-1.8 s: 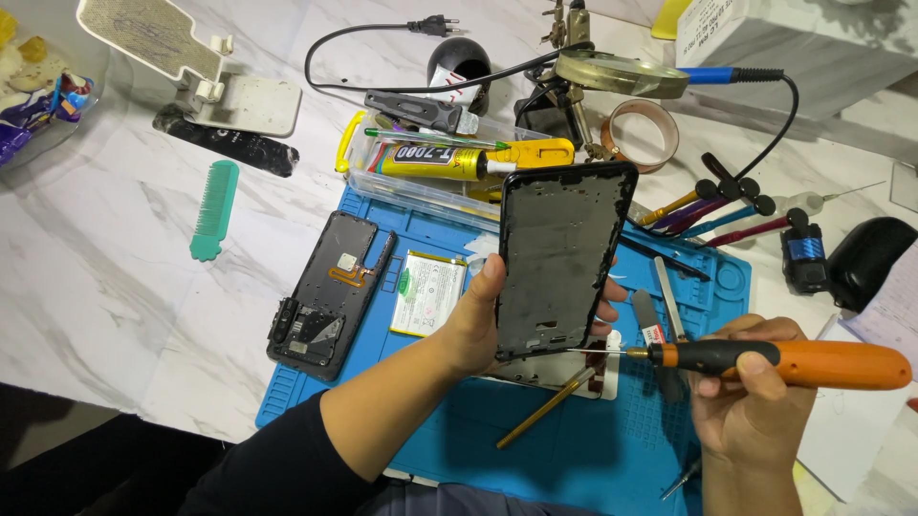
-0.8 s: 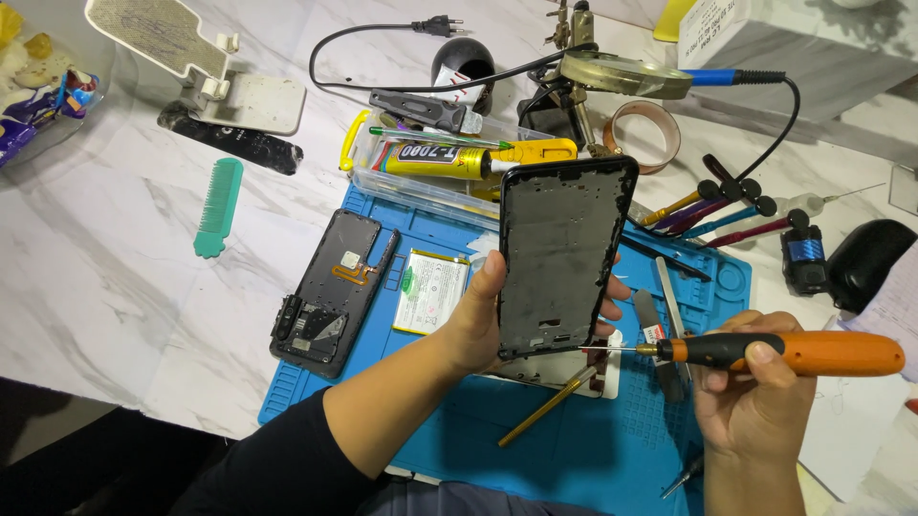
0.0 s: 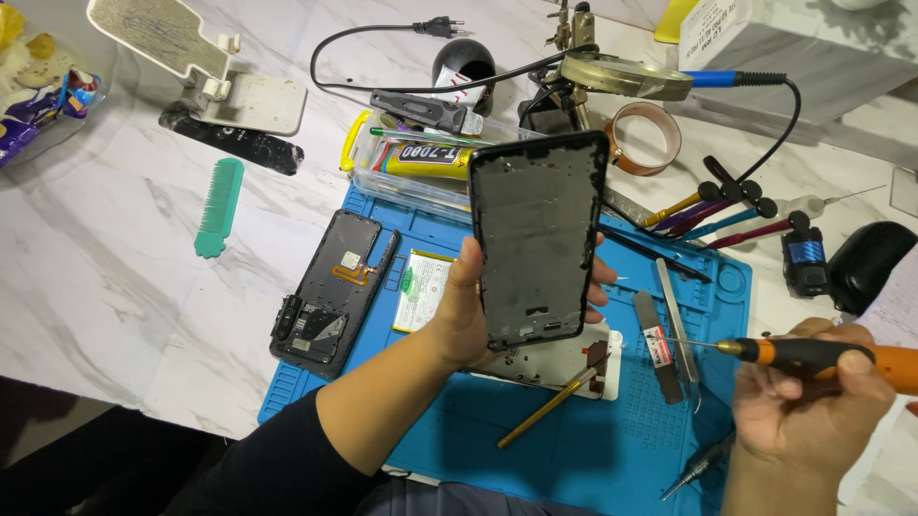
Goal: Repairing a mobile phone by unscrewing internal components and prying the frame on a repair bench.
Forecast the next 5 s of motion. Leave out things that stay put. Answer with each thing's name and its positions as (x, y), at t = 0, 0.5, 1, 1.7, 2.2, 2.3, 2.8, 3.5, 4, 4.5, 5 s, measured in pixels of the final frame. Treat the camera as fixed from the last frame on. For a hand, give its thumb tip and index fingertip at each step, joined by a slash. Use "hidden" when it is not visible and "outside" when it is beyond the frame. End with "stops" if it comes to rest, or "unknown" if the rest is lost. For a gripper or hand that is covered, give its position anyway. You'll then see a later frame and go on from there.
black phone frame: (538, 239) (556, 252) (561, 257) (562, 259) (563, 259) (565, 259) (569, 263) (554, 252) (561, 259) (567, 265) (573, 269)
orange and black rotary tool: (832, 361) (778, 361) (768, 356) (732, 337) (741, 339) (742, 340) (728, 339) (717, 337) (741, 342) (722, 340) (703, 340)
left hand: (468, 243)/(597, 239) (492, 260)/(606, 255) (494, 265)/(608, 261) (493, 266)/(610, 265) (496, 267)/(611, 265) (497, 269)/(609, 261) (502, 268)/(611, 266) (491, 248)/(607, 258) (494, 268)/(608, 258) (502, 273)/(613, 264) (509, 277)/(616, 274)
right hand: (841, 355)/(829, 359) (761, 348)/(765, 348) (747, 344)/(745, 344) (723, 330)/(721, 334) (735, 332)/(728, 338) (732, 331)/(726, 334) (716, 330)/(712, 330) (703, 328)/(696, 330) (733, 331)/(725, 329) (710, 332)/(705, 335) (691, 332)/(685, 334)

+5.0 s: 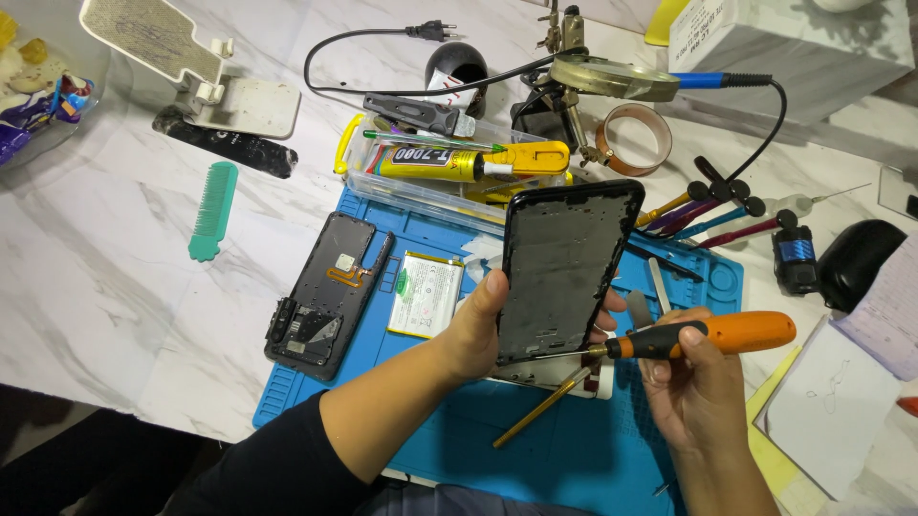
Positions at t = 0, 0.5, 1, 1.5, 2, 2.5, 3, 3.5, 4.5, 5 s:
black phone frame: (564, 268) (559, 264) (556, 261) (560, 264) (562, 265) (545, 253) (565, 261) (562, 261) (573, 265) (575, 268)
orange and black rotary tool: (693, 338) (685, 337) (733, 346) (718, 340) (712, 340) (723, 341) (776, 405) (684, 445) (679, 450) (689, 446)
left hand: (499, 276)/(606, 273) (492, 270)/(607, 281) (491, 268)/(606, 269) (496, 270)/(604, 268) (496, 272)/(604, 269) (478, 273)/(593, 256) (515, 312)/(593, 267) (516, 311)/(586, 261) (528, 310)/(594, 272) (527, 312)/(597, 278)
right hand: (681, 330)/(675, 333) (677, 330)/(667, 336) (723, 337)/(720, 334) (710, 333)/(705, 333) (703, 332)/(696, 335) (717, 334)/(710, 330) (741, 376)/(767, 370) (657, 432)/(714, 419) (684, 444)/(671, 417) (665, 435)/(685, 408)

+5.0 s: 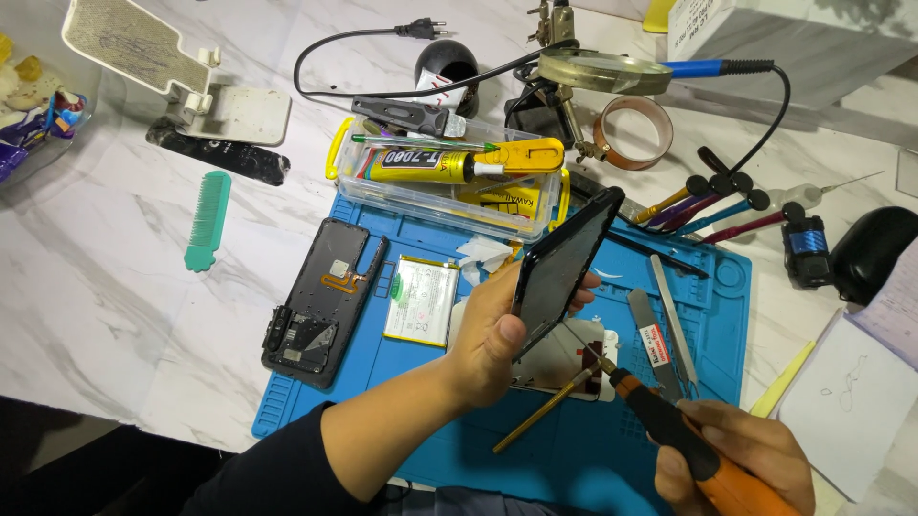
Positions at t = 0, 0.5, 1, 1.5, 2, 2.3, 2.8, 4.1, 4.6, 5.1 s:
black phone frame: (562, 272) (564, 273) (562, 274) (552, 268) (573, 266) (575, 272) (549, 257) (601, 291) (601, 292) (591, 289)
orange and black rotary tool: (693, 450) (699, 449) (684, 454) (689, 455) (775, 422) (781, 401) (785, 360) (758, 383) (761, 383) (766, 372)
left hand: (509, 321)/(588, 280) (511, 322)/(589, 285) (507, 323)/(589, 286) (504, 305)/(585, 276) (528, 286)/(601, 276) (529, 288)/(604, 282) (491, 241)/(604, 265) (550, 299)/(604, 333) (553, 306)/(610, 325) (536, 294)/(607, 321)
right hand: (668, 439)/(688, 410) (661, 444)/(723, 414) (653, 451)/(700, 422) (656, 452)/(715, 426) (714, 398)/(751, 381) (732, 384)/(762, 374) (766, 348)/(771, 349) (720, 366)/(744, 359) (724, 363)/(749, 357) (742, 353)/(756, 351)

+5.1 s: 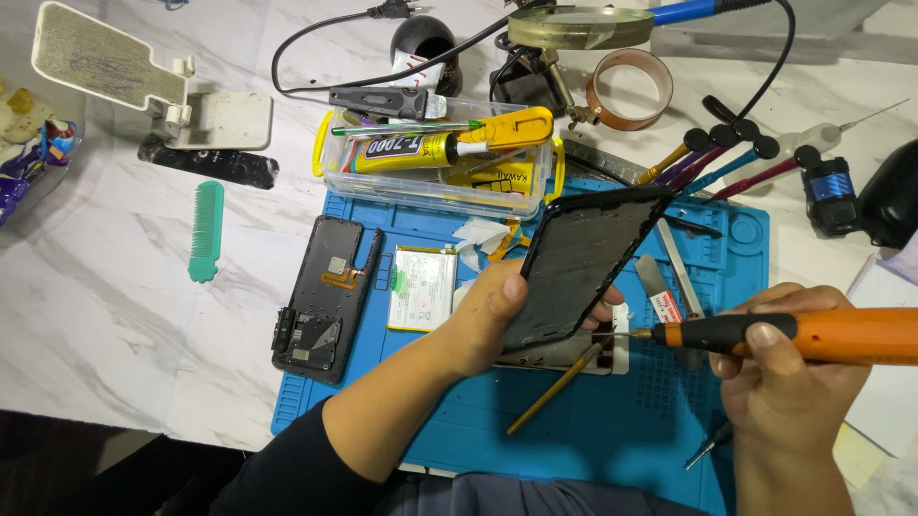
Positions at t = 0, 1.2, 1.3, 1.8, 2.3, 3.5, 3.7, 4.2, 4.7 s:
black phone frame: (581, 267) (543, 246) (539, 243) (546, 255) (483, 219) (501, 224) (497, 219) stops
orange and black rotary tool: (782, 335) (748, 298) (741, 296) (723, 295) (728, 284) (778, 297) (776, 295) (789, 309) (796, 310)
left hand: (518, 280)/(604, 298) (474, 237)/(595, 251) (469, 229)/(595, 243) (470, 269)/(596, 257) (418, 208)/(554, 223) (443, 233)/(561, 214) (438, 207)/(562, 225) (436, 203)/(554, 203) (439, 199)/(555, 206)
right hand: (755, 318)/(770, 314) (743, 289)/(733, 306) (739, 289)/(733, 310) (715, 284)/(704, 297) (735, 275)/(717, 277) (905, 305)/(830, 266) outside/(841, 256) outside/(898, 301) outside/(909, 298)

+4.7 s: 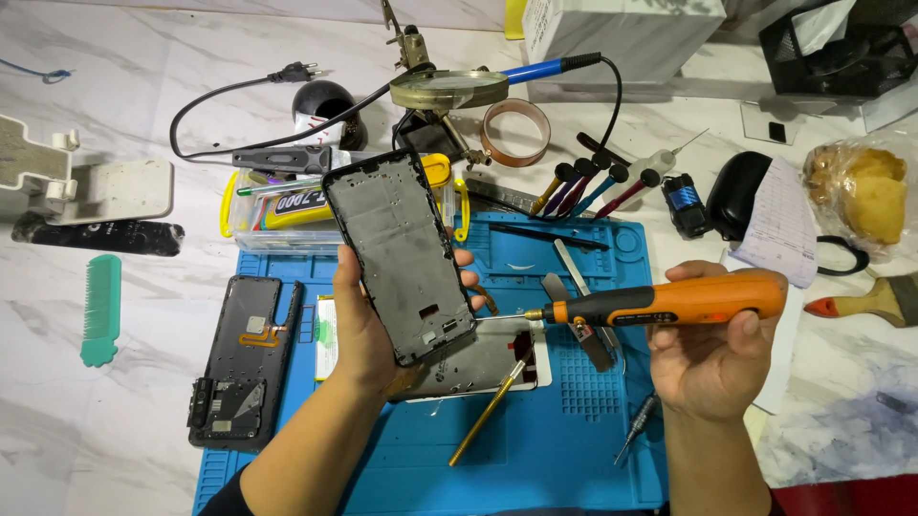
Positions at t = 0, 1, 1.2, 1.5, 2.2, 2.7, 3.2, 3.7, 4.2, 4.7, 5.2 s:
black phone frame: (400, 255) (410, 262) (414, 264) (425, 265) (432, 281) (416, 279) (442, 295) (429, 287) (420, 278) (432, 290) (448, 303)
orange and black rotary tool: (657, 304) (657, 296) (661, 298) (659, 299) (661, 315) (632, 316) (649, 309) (642, 308) (657, 315) (653, 327) (648, 328)
left hand: (342, 247)/(453, 241) (348, 253)/(458, 238) (359, 262)/(464, 245) (371, 264)/(471, 249) (369, 312)/(475, 261) (348, 314)/(475, 267) (371, 334)/(484, 281) (357, 329)/(475, 273) (355, 316)/(465, 260) (361, 328)/(476, 279) (374, 335)/(491, 324)
right hand: (744, 311)/(729, 282) (734, 287)/(715, 261) (741, 290)/(724, 262) (740, 288)/(724, 264) (740, 301)/(720, 271) (691, 303)/(699, 281) (719, 288)/(702, 272) (709, 286)/(704, 270) (689, 301)/(661, 289) (660, 309)/(651, 310) (649, 314)/(649, 312)

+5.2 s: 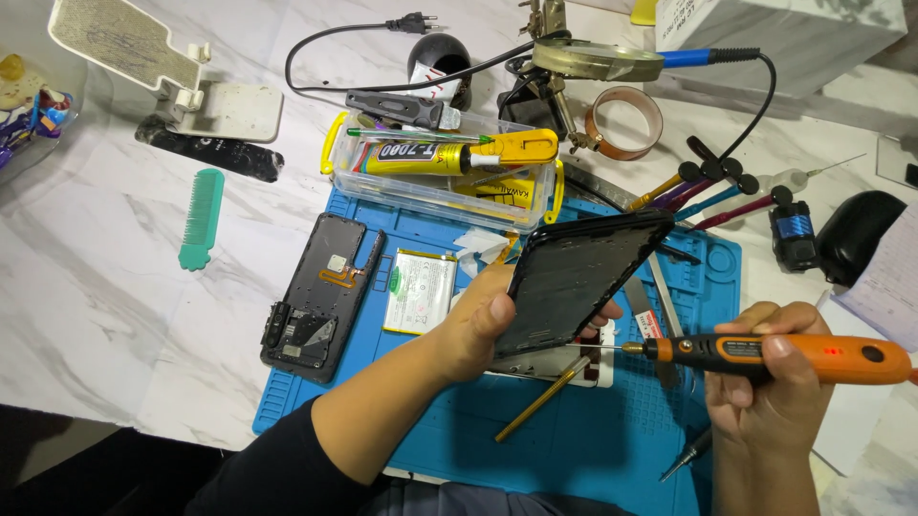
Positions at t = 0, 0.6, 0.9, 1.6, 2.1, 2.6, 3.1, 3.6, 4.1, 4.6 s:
black phone frame: (575, 281) (573, 281) (572, 283) (571, 280) (569, 280) (573, 282) (570, 282) (565, 275) (532, 253) (561, 268)
orange and black rotary tool: (765, 354) (754, 347) (755, 346) (743, 339) (747, 339) (733, 337) (724, 337) (750, 348) stops
left hand: (508, 297)/(604, 313) (506, 298)/(602, 303) (503, 298)/(607, 314) (503, 298)/(602, 296) (501, 299)/(605, 308) (509, 300)/(605, 292) (506, 298)/(605, 301) (497, 295)/(601, 264) (458, 279)/(586, 253) (492, 287)/(596, 264)
right hand: (770, 339)/(767, 338) (761, 330)/(759, 333) (761, 330)/(759, 336) (750, 320)/(748, 327) (753, 319)/(750, 330) (739, 320)/(735, 331) (729, 319)/(727, 326) (762, 334)/(750, 338) (756, 327)/(745, 330) (758, 327)/(750, 328)

